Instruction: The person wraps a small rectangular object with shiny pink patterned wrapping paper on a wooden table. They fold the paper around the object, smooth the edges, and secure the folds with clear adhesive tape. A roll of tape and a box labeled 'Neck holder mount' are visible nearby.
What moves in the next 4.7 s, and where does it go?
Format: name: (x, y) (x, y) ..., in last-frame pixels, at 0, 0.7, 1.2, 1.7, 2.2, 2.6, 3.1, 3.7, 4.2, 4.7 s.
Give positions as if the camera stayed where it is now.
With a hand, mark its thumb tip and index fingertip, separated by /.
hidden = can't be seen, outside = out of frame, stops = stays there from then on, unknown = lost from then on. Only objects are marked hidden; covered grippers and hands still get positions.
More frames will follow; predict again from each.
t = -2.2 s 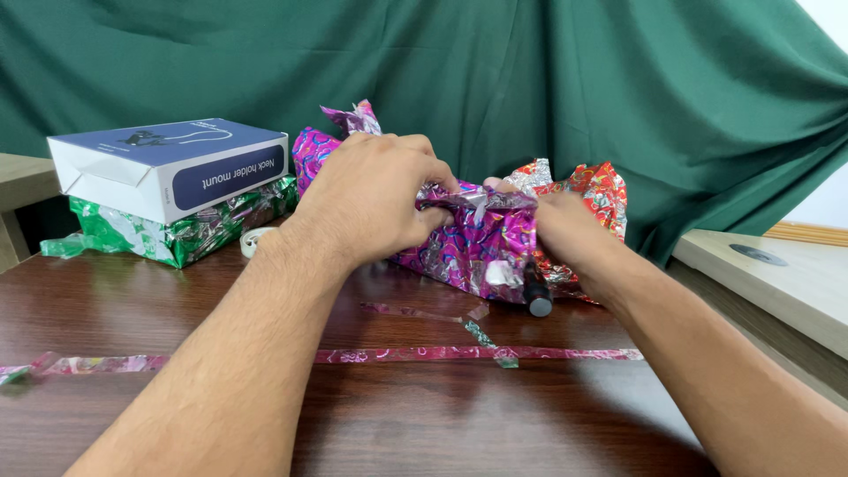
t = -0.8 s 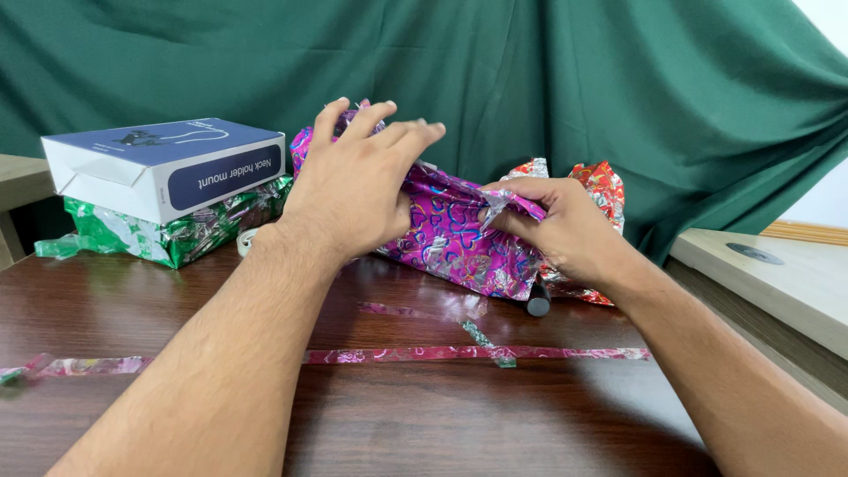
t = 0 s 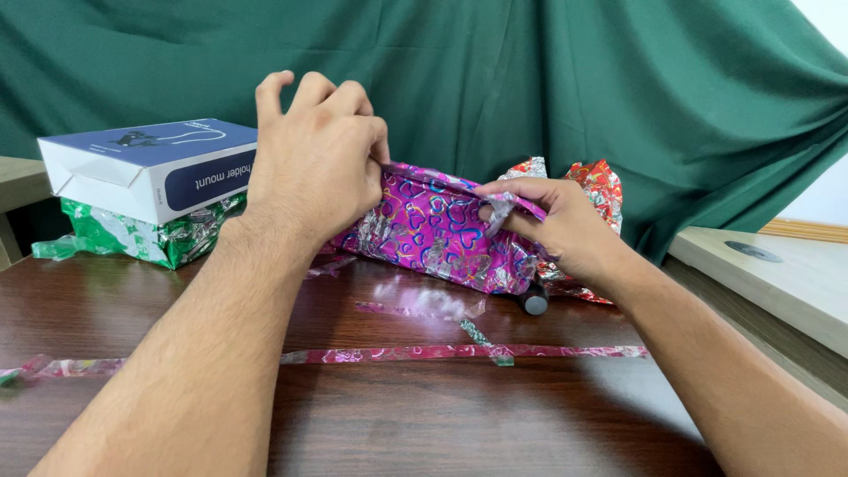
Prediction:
left hand: (365, 159)/(373, 166) (455, 215)/(462, 196) (446, 216)/(461, 212) (421, 212)/(429, 218) (411, 243)/(404, 230) (422, 247)/(412, 237) (448, 249)/(446, 231) (431, 226)/(435, 221) (483, 245)/(466, 257) (481, 256)/(467, 276)
right hand: (493, 217)/(473, 194) (511, 218)/(488, 201) (497, 229)/(497, 203) (497, 236)/(496, 202) (500, 249)/(495, 206) (495, 246)/(495, 205) (487, 229)/(490, 201) (496, 219)/(494, 202) (494, 226)/(494, 204) (488, 231)/(495, 201)

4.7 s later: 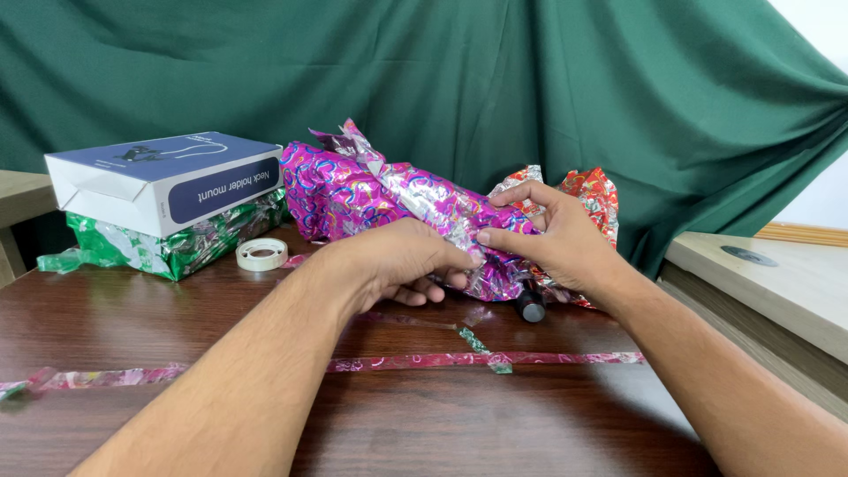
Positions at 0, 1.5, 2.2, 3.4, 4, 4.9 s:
left hand: (477, 263)/(463, 282) (474, 258)/(467, 273) (476, 292)/(472, 302) (379, 265)/(366, 273) (447, 224)/(445, 199) (454, 229)/(455, 204)
right hand: (484, 238)/(490, 208) (485, 238)/(488, 209) (484, 241)/(489, 210) (477, 268)/(492, 212) (484, 268)/(492, 207) (501, 215)/(495, 212)

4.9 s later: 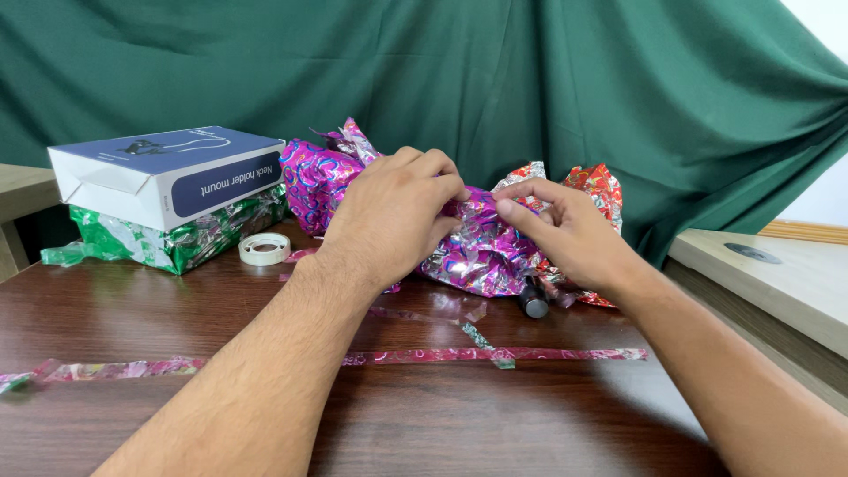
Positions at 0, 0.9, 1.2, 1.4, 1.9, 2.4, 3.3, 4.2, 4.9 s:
piece of clear adhesive tape: hidden hidden hidden hidden hidden hidden hidden (573, 182) (518, 195)
left hand: (455, 226)/(456, 200) (460, 255)/(466, 192) (468, 245)/(466, 196) (463, 256)/(461, 196) (472, 275)/(463, 192) (473, 272)/(463, 192) (462, 221)/(437, 142) (446, 216)/(444, 169) (504, 182)/(512, 179)
right hand: (502, 212)/(496, 209) (493, 261)/(502, 208) (493, 262)/(497, 208) (488, 238)/(495, 206) (488, 256)/(496, 208) (502, 212)/(496, 203) (540, 173)/(521, 191) (590, 148)/(586, 137) (533, 174)/(520, 152)

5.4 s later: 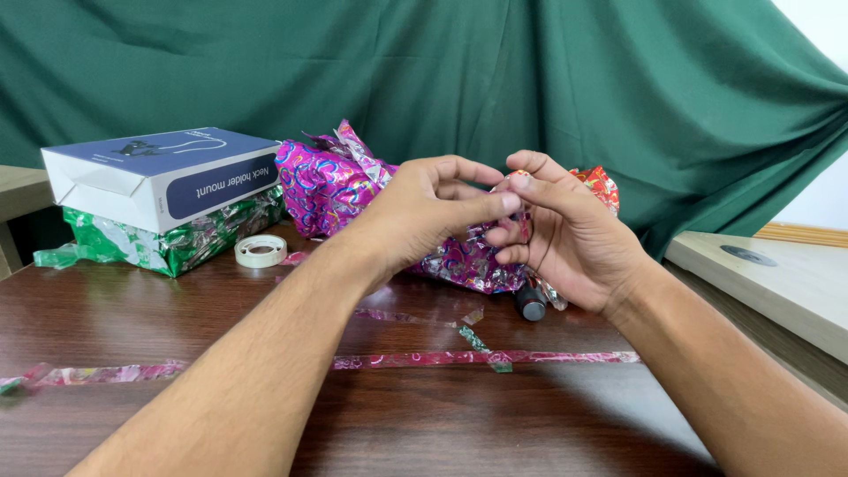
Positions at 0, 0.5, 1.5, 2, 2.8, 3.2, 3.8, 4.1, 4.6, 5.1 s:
piece of clear adhesive tape: (510, 192) (495, 193) (475, 202) (457, 195) (446, 193) (443, 185) (437, 188) (427, 196) (412, 211) (407, 227)
left hand: (510, 201)/(499, 186) (481, 191)/(490, 191) (477, 200)/(474, 202) (440, 184)/(442, 181) (415, 175)/(427, 172) (417, 174)/(420, 162) (400, 197)/(403, 183) (388, 212)/(388, 198) (373, 231)/(373, 229) (385, 245)/(379, 249)
right hand: (524, 178)/(512, 165) (518, 183)/(510, 171) (476, 205)/(477, 205) (472, 214)/(477, 192) (478, 205)/(480, 195) (469, 201)/(475, 196) (477, 186)/(475, 184) (468, 191)/(467, 191) (453, 199)/(454, 199) (431, 215)/(455, 209)

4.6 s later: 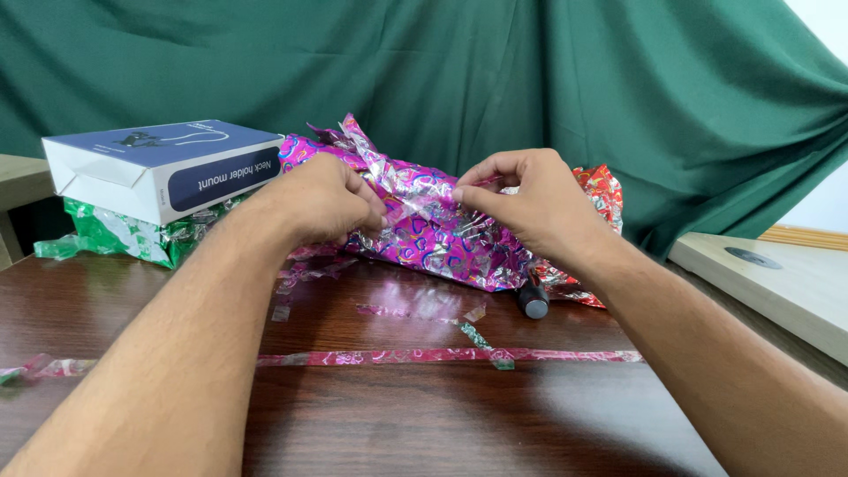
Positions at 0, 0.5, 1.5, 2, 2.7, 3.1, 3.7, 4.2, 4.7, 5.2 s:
piece of clear adhesive tape: (420, 207) (415, 223) (417, 212) (417, 215) (418, 220) (428, 220) (428, 228) (423, 230) (427, 226) (428, 216)
left hand: (380, 227)/(381, 225) (392, 242)/(386, 245) (414, 199)/(393, 226) (412, 207)/(396, 225) (418, 225)/(406, 238) (436, 227)/(403, 241) (433, 246)/(395, 264) (420, 251)/(404, 264) (437, 242)/(401, 257) (416, 237)/(402, 254)
right hand: (462, 195)/(462, 195) (439, 211)/(463, 205) (435, 216)/(465, 213) (427, 222)/(455, 213) (430, 222)/(458, 208) (438, 218)/(456, 204) (429, 220)/(456, 202) (428, 221)/(453, 191) (432, 219)/(446, 175) (444, 193)/(452, 181)

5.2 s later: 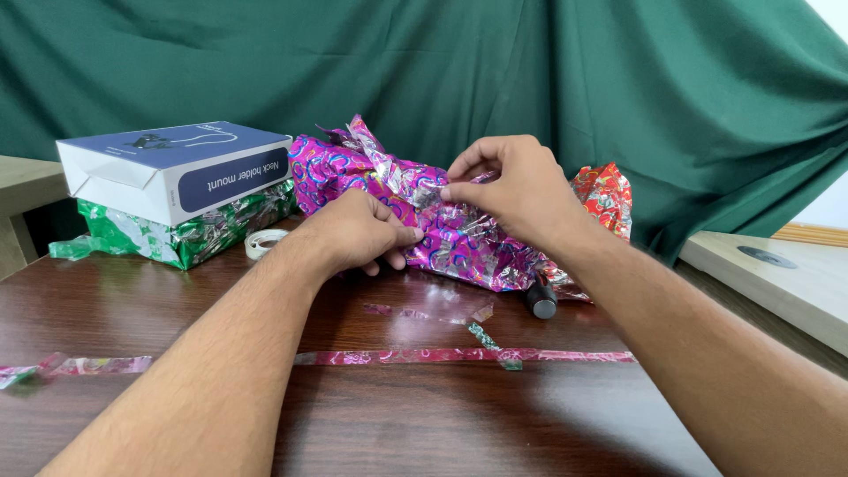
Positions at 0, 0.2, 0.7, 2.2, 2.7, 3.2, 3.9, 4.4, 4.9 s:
piece of clear adhesive tape: (431, 215) (434, 210) (455, 197) (465, 194) (462, 197) (457, 198) (457, 198) (457, 198) (452, 193)
left hand: (419, 236)/(405, 253) (418, 238)/(402, 255) (439, 211)/(409, 218) (433, 205)/(420, 183) (430, 219)/(423, 178) (417, 229)/(423, 175) (416, 230)/(422, 175) (430, 229)/(426, 154) (384, 210)/(395, 150)
right hand: (447, 192)/(455, 180) (459, 181)/(462, 169) (488, 189)/(475, 159) (504, 176)/(486, 168) (504, 176)/(478, 171) (500, 189)/(497, 182) (481, 248)/(494, 186) (476, 256)/(514, 168) (502, 239)/(519, 172)

